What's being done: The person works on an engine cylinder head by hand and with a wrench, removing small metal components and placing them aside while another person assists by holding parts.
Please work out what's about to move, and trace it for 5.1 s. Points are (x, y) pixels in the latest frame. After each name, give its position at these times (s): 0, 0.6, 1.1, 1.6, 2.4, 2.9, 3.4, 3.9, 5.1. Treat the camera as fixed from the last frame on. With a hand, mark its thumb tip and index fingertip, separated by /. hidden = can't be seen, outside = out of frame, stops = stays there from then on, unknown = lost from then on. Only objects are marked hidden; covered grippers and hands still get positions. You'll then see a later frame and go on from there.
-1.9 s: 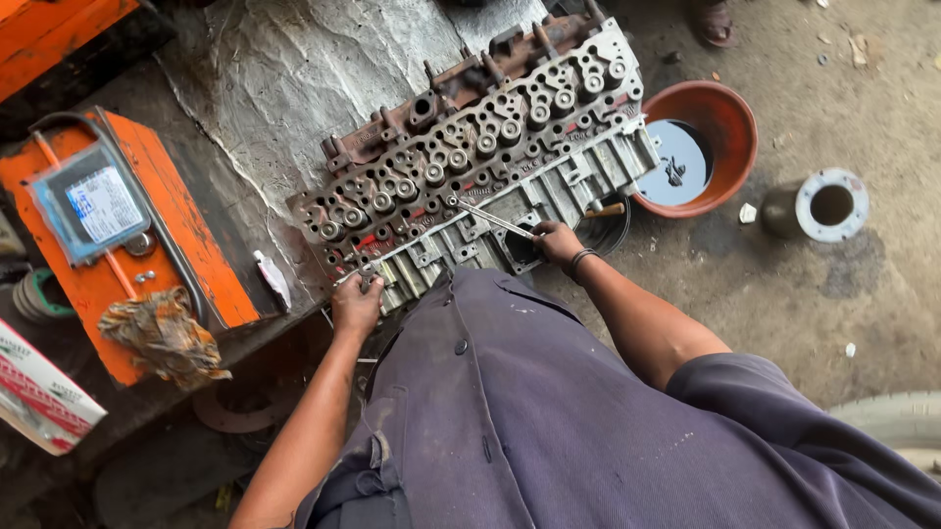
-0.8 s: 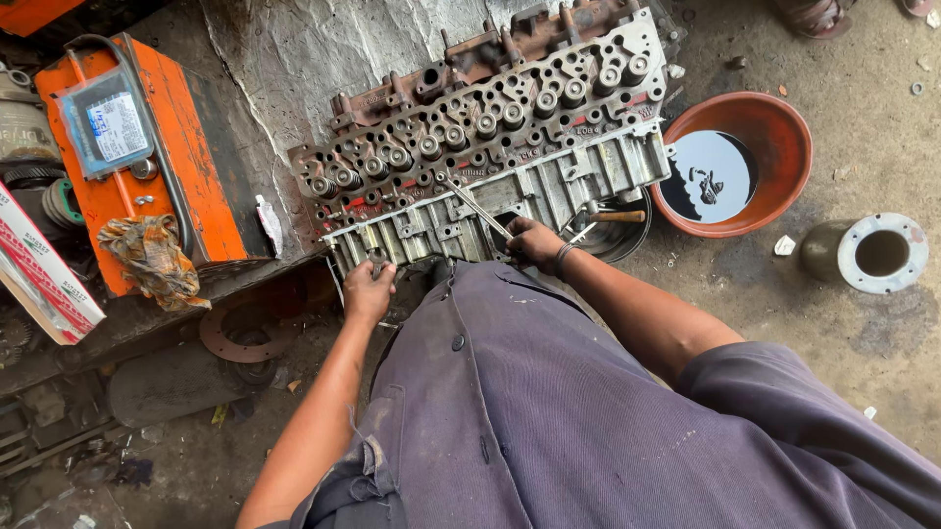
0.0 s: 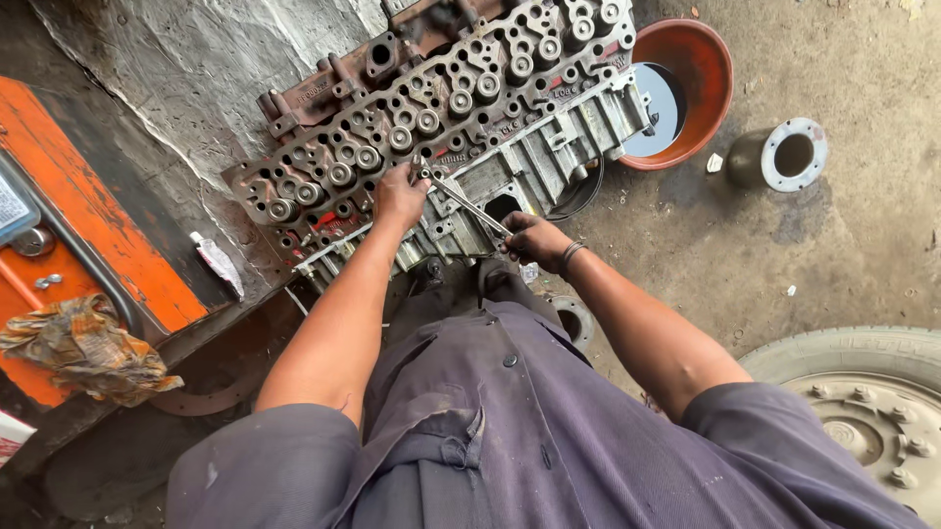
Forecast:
long steel ring wrench: (472, 207) (481, 199) (452, 132) (398, 130) (359, 231) (364, 238) (370, 238) (373, 239) (403, 285)
short steel combination wrench: (415, 172) (418, 173) hidden hidden hidden hidden hidden hidden (384, 313)
left hand: (428, 179)/(409, 165) (430, 180)/(424, 173) (427, 185)/(421, 177) (430, 184)/(419, 190) (388, 277)/(388, 279) (390, 283)/(390, 285) (393, 284)/(390, 287) (396, 284)/(392, 288) (378, 318)/(374, 326)
right hand: (507, 241)/(502, 233) (524, 220)/(520, 214) (479, 79)/(481, 74) (378, 99)/(381, 103) (417, 193)/(437, 188) (435, 172)/(444, 187) (420, 182)/(438, 183) stops

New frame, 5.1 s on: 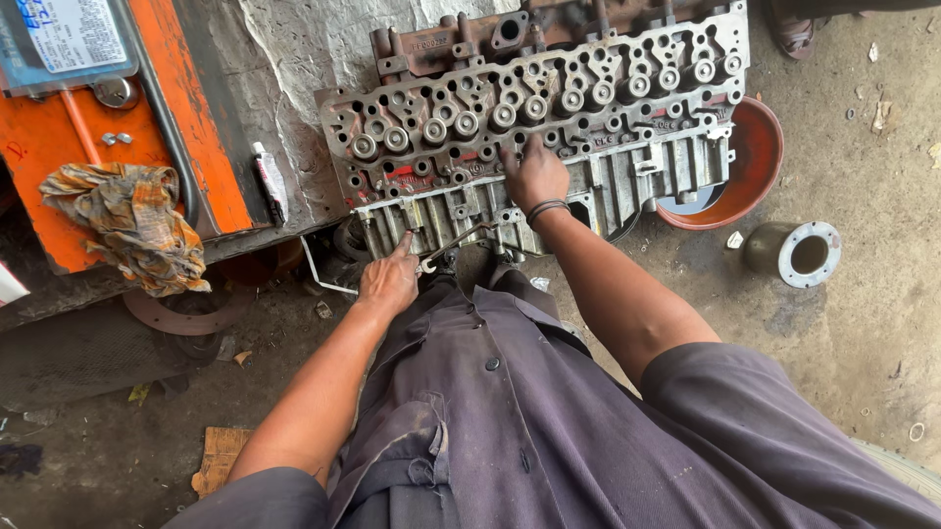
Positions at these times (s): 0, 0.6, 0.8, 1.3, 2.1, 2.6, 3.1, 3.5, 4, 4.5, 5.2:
right hand: (511, 151)/(526, 154) (514, 152)/(534, 153) (513, 153)/(528, 150) (514, 154)/(527, 155) (489, 170)/(496, 165) (448, 179)/(463, 174) (443, 176)/(462, 178) (441, 176)/(457, 169) (456, 180)/(462, 171) (446, 177)/(463, 174) (446, 177)/(465, 178)

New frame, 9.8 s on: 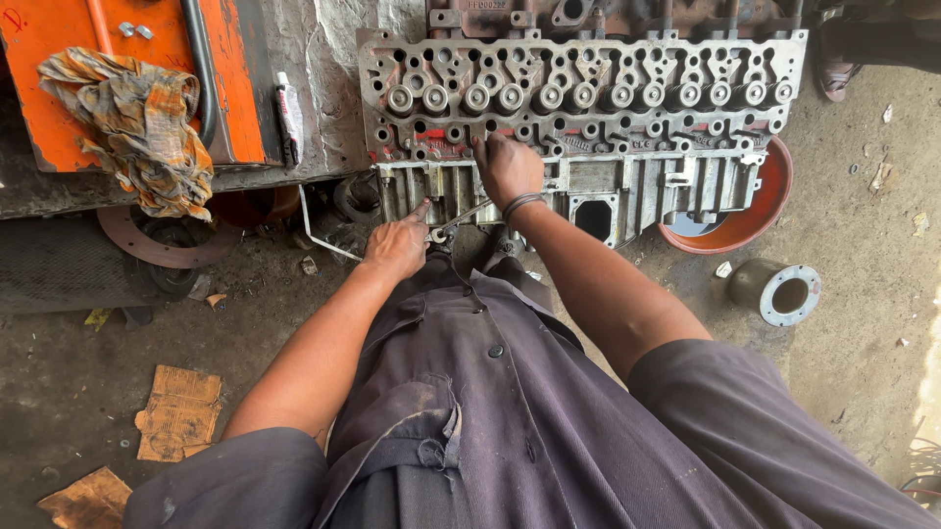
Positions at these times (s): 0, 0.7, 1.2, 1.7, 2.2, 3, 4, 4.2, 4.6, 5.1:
long steel ring wrench: (457, 219) (456, 220) (462, 219) (492, 164) (588, 212) (552, 225) (441, 138) (433, 141) (413, 152) (413, 162)
short steel combination wrench: (431, 237) (432, 237) (435, 235) (483, 255) (558, 287) (548, 314) (529, 256) (530, 206) (526, 172) (517, 178)
left hand: (421, 246)/(417, 243) (423, 246)/(419, 243) (425, 245)/(421, 242) (488, 224)/(488, 220) (573, 275)/(585, 249) (549, 258)/(557, 261) (441, 180)/(440, 179) (427, 188)/(431, 189) (400, 197)/(400, 203) (402, 203)/(403, 211)
right hand: (475, 139)/(492, 156) (479, 140)/(495, 152) (489, 154)/(502, 161) (538, 221)/(535, 213) (578, 270)/(578, 252) (575, 317)/(574, 308) (538, 277)/(533, 266) (535, 211)/(540, 209) (534, 178)/(539, 176) (519, 204)/(540, 176)

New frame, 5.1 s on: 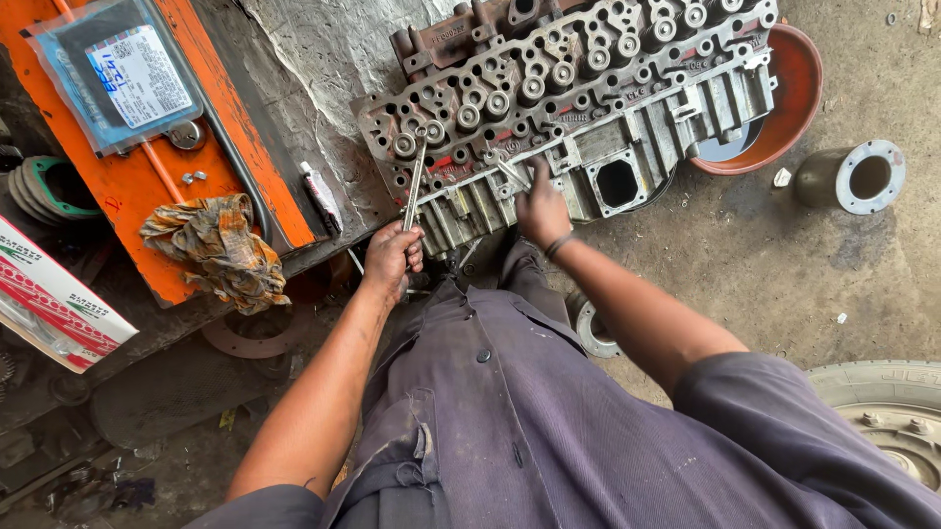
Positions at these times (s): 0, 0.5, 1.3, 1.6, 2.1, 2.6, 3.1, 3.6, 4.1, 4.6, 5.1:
long steel ring wrench: (413, 193) (401, 199) (413, 197) (411, 199) (406, 200) (413, 205) (411, 202) (392, 205) (392, 205) (401, 208) (406, 210)
short steel combination wrench: (512, 172) (475, 168) (521, 155) (509, 177) (517, 163) (524, 148) (504, 182) (474, 159) (467, 138) (483, 138) (501, 139)
left hand: (416, 229)/(419, 235) (407, 236)/(410, 241) (416, 235)/(418, 241) (416, 237)/(419, 241) (412, 238)/(415, 242) (419, 239)/(420, 244) (416, 239)/(419, 243) (401, 241)/(404, 246) (403, 244)/(406, 249) (411, 247)/(414, 253) (414, 247)/(419, 254)
right hand: (521, 194)/(532, 162) (443, 203)/(453, 197) (542, 143)/(551, 155) (529, 214)/(515, 186) (439, 150)/(451, 144) (551, 121)/(560, 141) (505, 224)/(513, 221) (430, 148)/(427, 157) (456, 156)/(453, 154) (435, 148)/(434, 147) (496, 118)/(519, 118)

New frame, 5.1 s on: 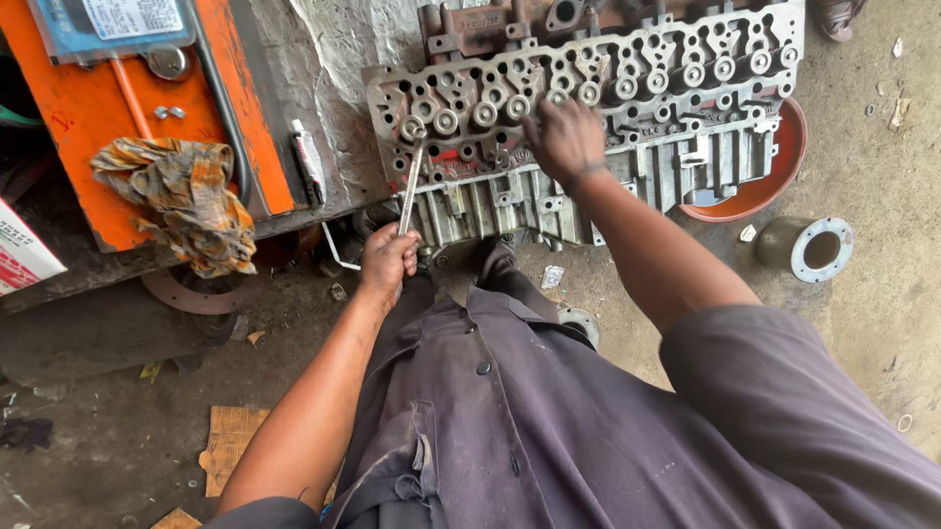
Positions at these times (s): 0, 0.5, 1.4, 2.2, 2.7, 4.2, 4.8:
long steel ring wrench: (410, 193) (408, 192) (417, 190) (409, 202) (418, 196) (433, 177) (422, 85)
short steel combination wrench: (520, 141) (495, 177) hidden (499, 178) hidden (502, 225) (505, 210)
left hand: (412, 232)/(415, 240) (409, 234)/(411, 241) (417, 230)/(418, 239) (410, 242)/(414, 250) (418, 239)/(418, 248) (432, 213)/(431, 220) (413, 131)/(405, 116)
right hand: (521, 118)/(542, 123) (456, 200)/(456, 209) (492, 118)/(489, 111) (469, 215)/(472, 211) (566, 93)/(570, 96) (501, 235)/(499, 229) (507, 223)/(506, 220)

